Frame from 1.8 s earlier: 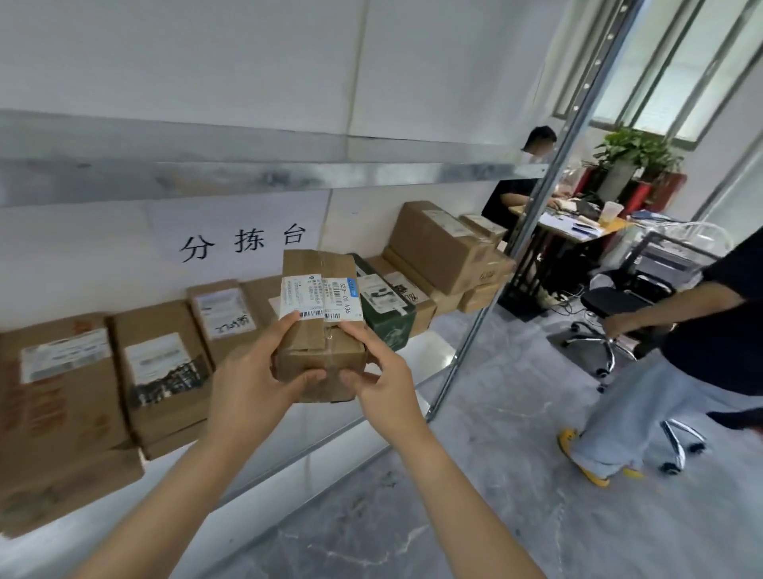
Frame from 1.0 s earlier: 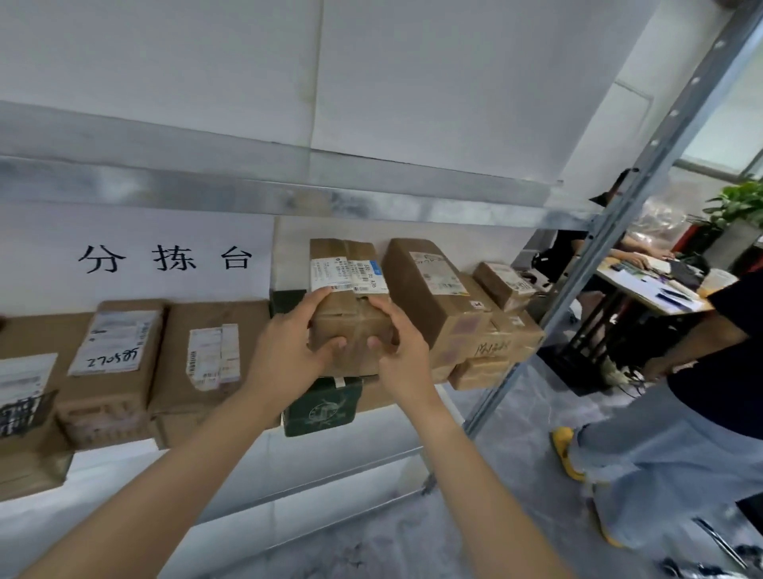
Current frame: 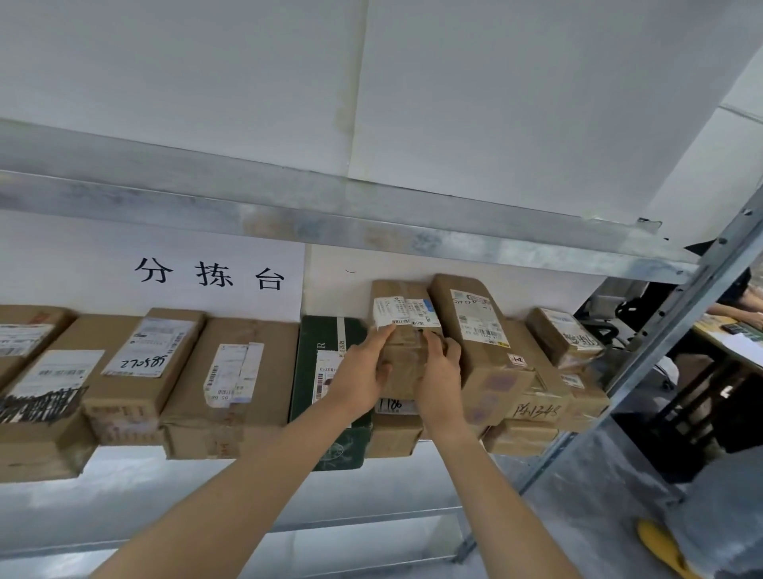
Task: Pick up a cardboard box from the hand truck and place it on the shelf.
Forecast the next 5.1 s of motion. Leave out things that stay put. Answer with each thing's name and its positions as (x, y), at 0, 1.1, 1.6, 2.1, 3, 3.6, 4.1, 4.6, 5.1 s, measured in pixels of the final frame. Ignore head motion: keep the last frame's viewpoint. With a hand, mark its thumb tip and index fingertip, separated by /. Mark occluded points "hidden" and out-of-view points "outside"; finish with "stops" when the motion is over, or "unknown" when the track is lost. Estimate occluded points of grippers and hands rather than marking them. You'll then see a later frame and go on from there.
left hand: (390, 365)/(397, 322) (384, 356)/(386, 328) (382, 373)/(384, 330) (305, 354)/(292, 297) outside unknown
right hand: (421, 370)/(428, 331) (423, 365)/(418, 335) (414, 373)/(420, 335) (327, 367)/(340, 330) outside unknown

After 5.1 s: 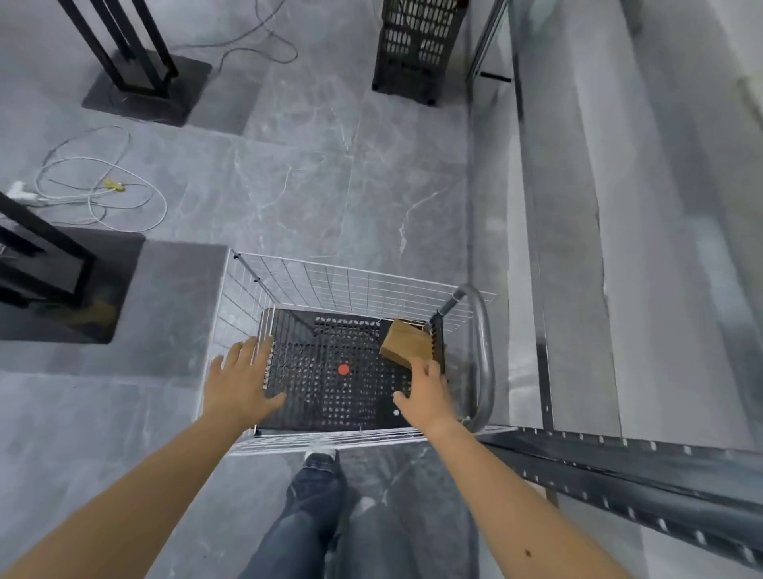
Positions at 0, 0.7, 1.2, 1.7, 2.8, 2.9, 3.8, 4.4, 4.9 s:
cardboard box marked A68: (408, 344) (408, 344) (403, 341) (394, 338) (360, 157) (389, 139) hidden hidden hidden
left hand: (289, 385)/(267, 329) (329, 365)/(309, 325) (338, 369)/(323, 333) (321, 367)/(302, 336) (317, 139)/(312, 133) (349, 108)/(335, 106) unknown
right hand: (398, 391)/(411, 362) (390, 361)/(402, 341) (394, 355)/(410, 323) (390, 355)/(405, 318) (434, 156)/(469, 101) (434, 144)/(468, 78) unknown

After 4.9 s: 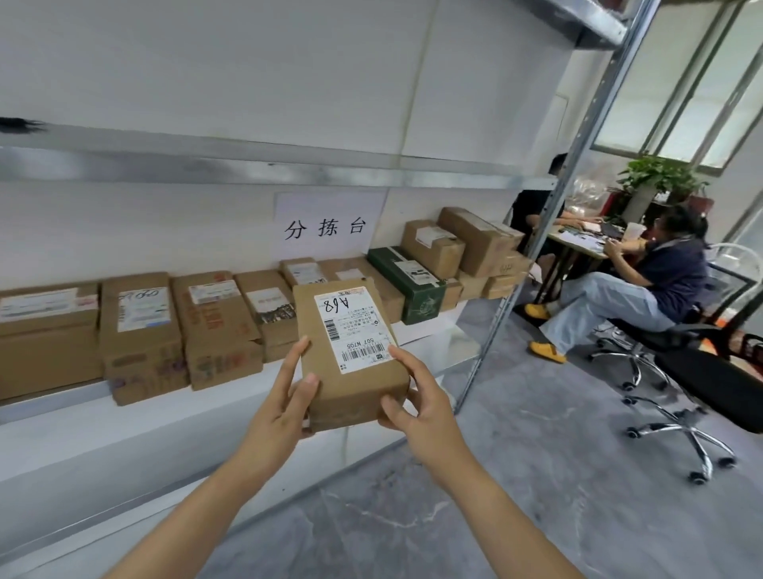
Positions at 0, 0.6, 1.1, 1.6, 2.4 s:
cardboard box marked A68: (349, 352) (412, 272) (427, 245) (421, 247) (419, 240)
left hand: (314, 370)/(308, 331) (413, 294)/(384, 258) (428, 265)/(403, 236) (420, 266)/(399, 241) (408, 262)/(393, 230)
right hand: (381, 397)/(387, 349) (432, 296)/(436, 271) (445, 255)/(442, 237) (437, 257)/(433, 242) (443, 249)/(434, 224)

